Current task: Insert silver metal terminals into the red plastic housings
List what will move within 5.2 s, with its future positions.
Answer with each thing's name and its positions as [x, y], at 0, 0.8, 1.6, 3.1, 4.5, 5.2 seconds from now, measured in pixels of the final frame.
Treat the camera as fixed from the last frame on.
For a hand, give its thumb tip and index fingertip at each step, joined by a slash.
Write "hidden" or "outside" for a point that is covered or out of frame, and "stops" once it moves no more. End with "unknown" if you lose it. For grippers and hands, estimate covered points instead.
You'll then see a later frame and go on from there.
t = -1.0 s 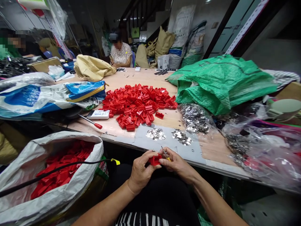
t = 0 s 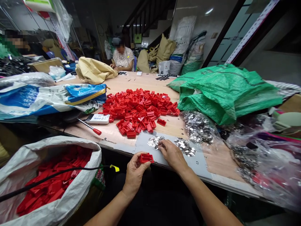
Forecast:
red plastic housing: [146, 158] [148, 156] [156, 159] [155, 155] [152, 153] [152, 153]
thin metal tool with yellow handle: [160, 145] [165, 147] [168, 158] [164, 152] [159, 158] [160, 158]
silver metal terminal: hidden [158, 149] [161, 160] hidden hidden hidden
left hand: [149, 161]/[146, 154] [149, 155]/[148, 147] [157, 161]/[156, 149] [160, 161]/[154, 148] [153, 158]/[158, 149] [153, 156]/[158, 149]
right hand: [161, 146]/[158, 145] [159, 150]/[159, 152] [161, 163]/[160, 158] [163, 159]/[159, 152] [163, 158]/[157, 156] [162, 159]/[156, 156]

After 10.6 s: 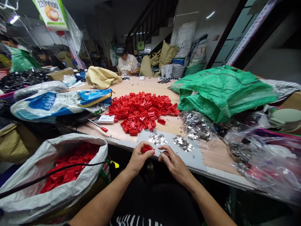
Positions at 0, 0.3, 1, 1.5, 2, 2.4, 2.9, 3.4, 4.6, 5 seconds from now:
red plastic housing: [147, 149] [149, 154] [139, 150] hidden hidden hidden hidden hidden hidden hidden
red plastic housing: hidden hidden hidden hidden hidden [140, 153] [149, 160] [151, 161] [154, 158] [153, 154]
thin metal tool with yellow handle: [161, 149] [157, 153] hidden hidden hidden [151, 158] [192, 152] [187, 149] [182, 151] [168, 155]
silver metal terminal: hidden hidden hidden hidden hidden hidden hidden hidden [177, 151] [162, 153]
left hand: [154, 150]/[152, 147] [146, 146]/[150, 149] [134, 148]/[140, 147] [130, 152]/[137, 152] [136, 155]/[140, 155] [143, 153]/[144, 149] [151, 159]/[151, 156] [154, 162]/[152, 157] [159, 162]/[156, 154] [157, 158]/[155, 148]
right hand: [163, 154]/[158, 148] [156, 158]/[150, 148] [138, 154]/[139, 152] [132, 134]/[130, 128] [148, 131]/[146, 130] [147, 159]/[143, 160] [191, 153]/[189, 152] [185, 150]/[183, 149] [179, 150]/[179, 152] [164, 155]/[164, 156]

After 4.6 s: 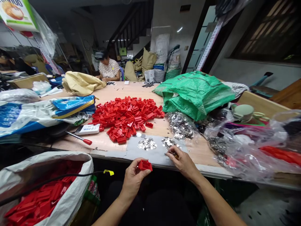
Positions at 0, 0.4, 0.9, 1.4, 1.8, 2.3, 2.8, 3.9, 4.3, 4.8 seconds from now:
red plastic housing: [145, 166] [143, 162] [143, 164] [144, 166] [146, 170] [145, 172] [140, 165] [139, 162] [141, 160] [143, 161]
thin metal tool with yellow handle: [171, 153] [158, 159] [154, 162] [159, 158] [156, 161] [154, 164] [159, 153] [157, 147] [153, 159] [153, 161]
silver metal terminal: [166, 154] [152, 159] [149, 161] [150, 164] hidden hidden hidden hidden hidden hidden
silver metal terminal: hidden hidden hidden hidden hidden hidden hidden [152, 148] [148, 160] [148, 162]
left hand: [150, 169]/[147, 160] [148, 165]/[144, 155] [148, 167]/[146, 156] [148, 169]/[146, 158] [149, 172]/[149, 161] [150, 177]/[150, 166] [143, 167]/[141, 161] [139, 160]/[138, 154] [140, 158]/[139, 148] [142, 160]/[142, 150]
right hand: [167, 153]/[168, 154] [154, 160]/[154, 161] [151, 163]/[149, 165] [152, 161]/[151, 161] [148, 165]/[153, 164] [151, 170]/[150, 166] [153, 156]/[152, 155] [154, 149]/[152, 149] [149, 160]/[146, 160] [149, 165]/[147, 162]

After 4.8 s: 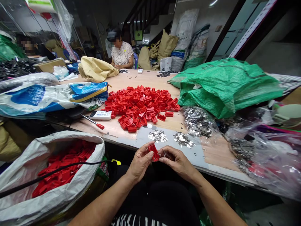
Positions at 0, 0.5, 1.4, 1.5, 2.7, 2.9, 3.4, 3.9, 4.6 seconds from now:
red plastic housing: [154, 153] [150, 144] [150, 145] [150, 144] [150, 152] [147, 150] [142, 150] [85, 142] hidden
thin metal tool with yellow handle: [164, 154] [163, 149] [155, 150] [156, 150] [158, 151] [155, 150] [149, 147] [101, 143] hidden
left hand: [154, 152]/[154, 142] [154, 150]/[154, 139] [153, 149]/[155, 141] [152, 149]/[155, 141] [146, 146]/[148, 148] [143, 145]/[146, 147] [138, 145]/[139, 147] [126, 145]/[133, 143] [132, 149]/[136, 148]
right hand: [160, 157]/[158, 155] [162, 151]/[157, 148] [158, 150]/[154, 151] [157, 149]/[154, 150] [156, 151]/[150, 149] [154, 153]/[148, 147] [146, 150]/[143, 149] [101, 146]/[97, 137] [149, 126]/[147, 125]

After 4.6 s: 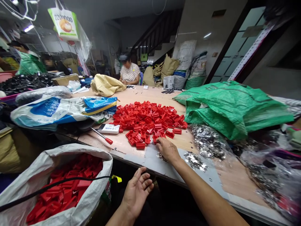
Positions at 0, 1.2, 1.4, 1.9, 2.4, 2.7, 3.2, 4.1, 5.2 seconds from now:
red plastic housing: hidden [165, 182] [164, 182] [173, 180] [172, 182] [172, 184] [173, 184] [166, 177] [168, 184]
thin metal tool with yellow handle: hidden [189, 158] [189, 157] [185, 172] [180, 176] [179, 178] [181, 179] [186, 178] [189, 181]
silver metal terminal: hidden hidden hidden [176, 173] [174, 176] hidden hidden [176, 175] [176, 183]
left hand: [141, 169]/[145, 168] [164, 180]/[162, 170] [162, 179]/[162, 169] [175, 173]/[173, 175] [175, 175]/[173, 178] [174, 175]/[171, 180] [173, 176]/[171, 180] [171, 182]/[166, 168] [171, 189]/[171, 179]
right hand: [158, 144]/[155, 143] [190, 159]/[187, 158] [188, 158]/[186, 159] [179, 172]/[180, 175] [178, 176]/[175, 177] [178, 177]/[175, 180] [178, 178]/[175, 181] [181, 177]/[178, 178] [180, 181]/[174, 179]

